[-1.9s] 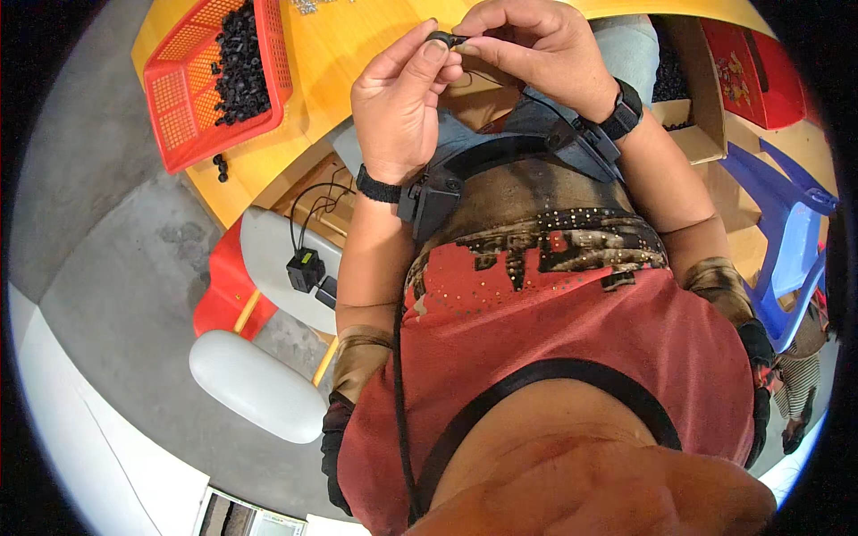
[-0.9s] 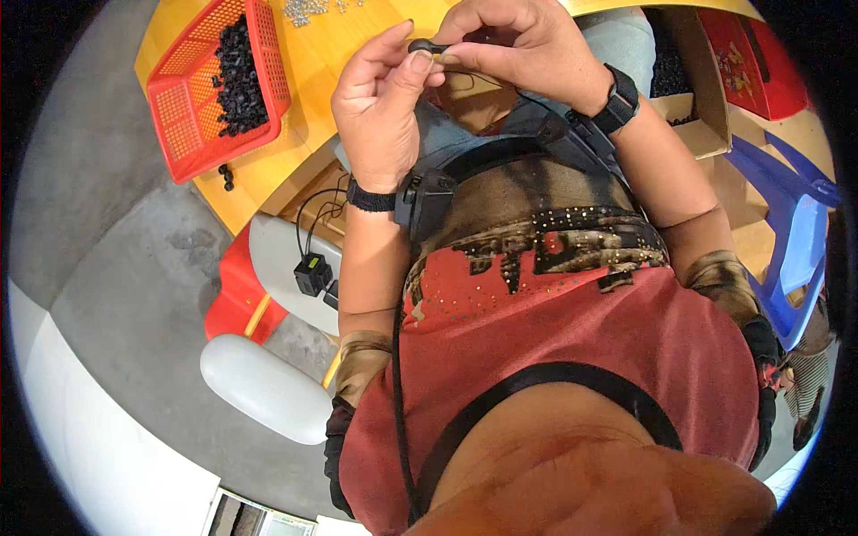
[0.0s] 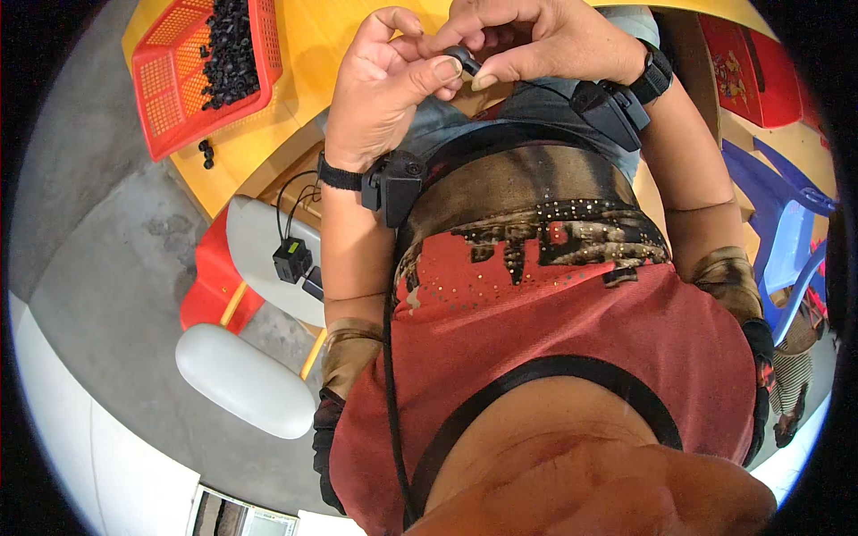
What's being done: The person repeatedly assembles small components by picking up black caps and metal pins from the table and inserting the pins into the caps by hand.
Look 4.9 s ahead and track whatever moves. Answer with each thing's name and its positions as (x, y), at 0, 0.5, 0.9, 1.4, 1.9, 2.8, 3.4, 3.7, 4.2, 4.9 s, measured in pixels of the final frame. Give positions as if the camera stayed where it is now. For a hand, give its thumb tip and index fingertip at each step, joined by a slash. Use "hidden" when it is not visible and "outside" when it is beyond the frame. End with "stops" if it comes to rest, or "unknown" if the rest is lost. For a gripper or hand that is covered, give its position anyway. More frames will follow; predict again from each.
black plastic cap: (457, 56) (462, 67) (461, 79) (462, 77) (468, 77) (407, 32) (396, 21) stops
left hand: (444, 65)/(420, 29) (440, 53)/(449, 36) (448, 83)/(450, 36) (456, 78)/(452, 33) (451, 69)/(456, 33) (387, 39)/(408, 23) (369, 24)/(406, 4) (359, 24)/(405, 1) (375, 28)/(402, 5) (374, 25)/outside
right hand: (481, 82)/(435, 44) (481, 101)/(449, 83) (466, 101)/(450, 84) (472, 109)/(440, 84) (478, 109)/(439, 85) (419, 42)/(406, 22) (403, 27)/(385, 1) (405, 26)/outside (404, 25)/(389, 4) (398, 22)/(391, 5)

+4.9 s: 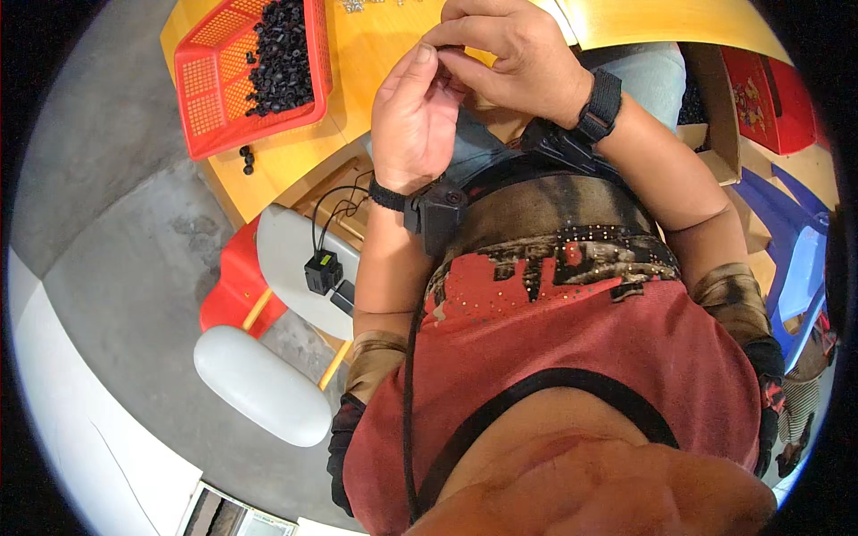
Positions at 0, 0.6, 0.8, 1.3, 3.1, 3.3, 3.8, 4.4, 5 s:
black plastic cap: (437, 48) (430, 44) (430, 44) (433, 50) (436, 38) (471, 24) outside hidden hidden
left hand: (420, 52)/(442, 28) (405, 53)/(431, 33) (406, 55)/(432, 37) (414, 55)/(439, 36) (412, 45)/(442, 30) (445, 27)/(476, 24) (432, 24)/(456, 17) (402, 38)/(413, 24) (404, 42)/(415, 27)
right hand: (442, 51)/(436, 34) (446, 55)/(432, 25) (444, 53)/(432, 25) (449, 52)/(434, 31) (453, 54)/(429, 24) (475, 41)/(459, 12) outside (529, 7)/outside (484, 6)/outside

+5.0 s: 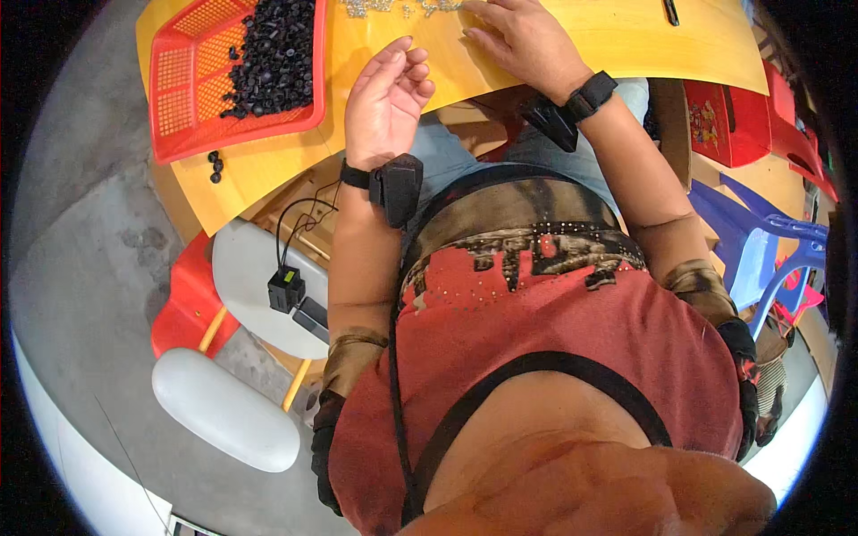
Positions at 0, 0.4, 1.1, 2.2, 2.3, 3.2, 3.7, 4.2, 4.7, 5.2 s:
right hand: (473, 31)/(470, 8) (460, 36)/(457, 7) (458, 44)/(439, 14) (463, 44)/(449, 22) (461, 43)/(447, 24) (422, 30)/(406, 13) (426, 50)/(409, 28) (453, 56)/(443, 41) (431, 49)/(431, 43) (455, 38)/(458, 35)

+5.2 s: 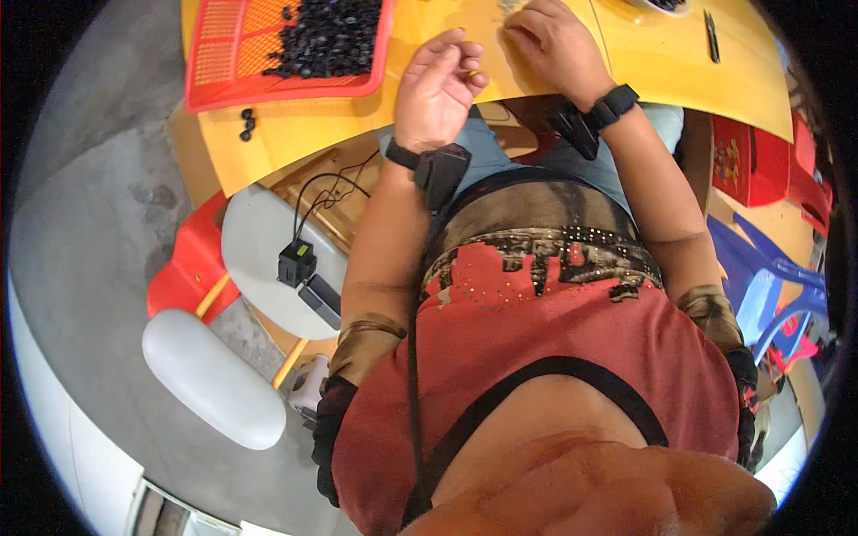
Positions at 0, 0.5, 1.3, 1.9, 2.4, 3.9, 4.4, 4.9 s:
small metal pin: hidden hidden (502, 72) (505, 75) (519, 65) (516, 73) (514, 76) hidden
black plastic cap: hidden hidden hidden (225, 50) (419, 61) (484, 72) (496, 76) (492, 69)
left hand: (446, 51)/(454, 33) (282, 88)/(299, 65) (307, 13)/(299, 17) (201, 59)/(216, 42) (397, 66)/(412, 41) (466, 68)/(475, 53) (484, 83)/(492, 65) (479, 71)/(490, 54)
right hand: (510, 38)/(514, 36) (518, 72)/(520, 67) (515, 72)/(514, 67) (518, 74)/(519, 69) (533, 74)/(526, 63) (525, 81)/(522, 74) (527, 79)/(526, 69) (518, 89)/(500, 52)

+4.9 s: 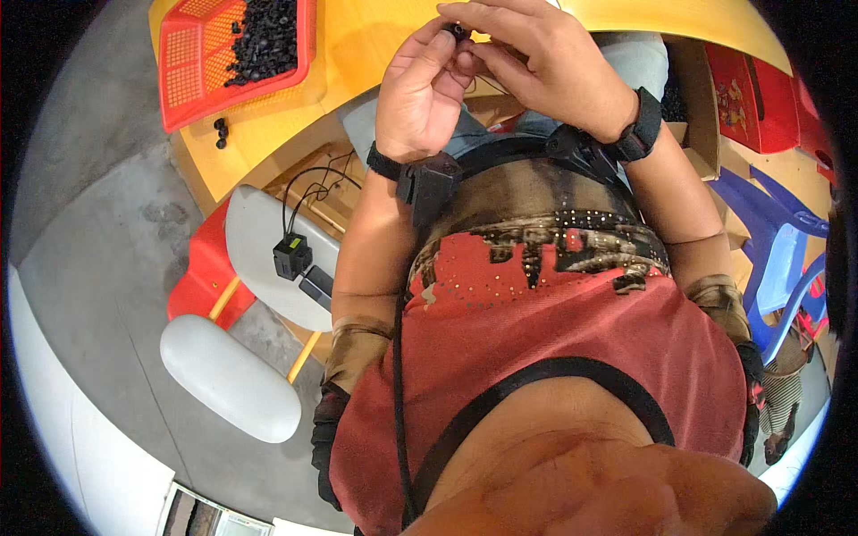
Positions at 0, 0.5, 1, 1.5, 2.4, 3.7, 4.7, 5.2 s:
black plastic cap: (457, 32) (448, 38) (432, 27) (427, 18) (430, 12) (431, 21) (440, 21) (441, 22)
left hand: (442, 37)/(451, 16) (434, 40)/(441, 18) (414, 36)/(424, 14) (410, 27)/(423, 7) (409, 18)/(422, 0) (415, 26)/(426, 7) (422, 26)/(435, 10) (421, 26)/(434, 10)
right hand: (484, 50)/(454, 11) (478, 49)/(457, 24) (540, 26)/(525, 6) outside unknown

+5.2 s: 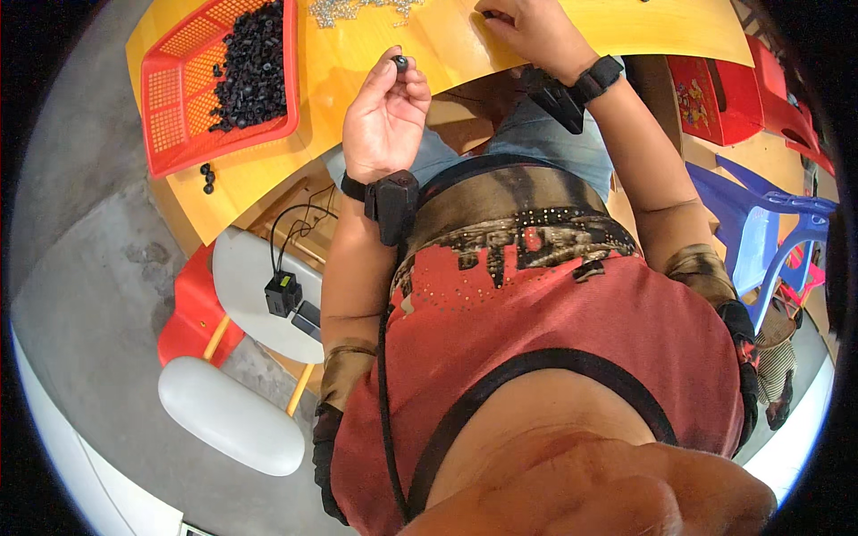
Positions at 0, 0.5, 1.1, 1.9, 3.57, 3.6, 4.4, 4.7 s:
black plastic cap: (399, 63) (404, 68) (433, 71) (440, 70) stops
small black plastic plunger: (489, 15) (478, 33) (462, 60) (460, 63) stops
left hand: (383, 69)/(393, 53) (386, 75)/(397, 58) (415, 73)/(427, 56) (419, 77)/(435, 59) stops
right hand: (482, 19)/(490, 15) (468, 49)/(476, 36) (474, 63)/(464, 52) (472, 66)/(463, 55) (470, 78)/(464, 69) (467, 78)/(460, 68) (466, 71)/(456, 64) (469, 70)/(462, 61)

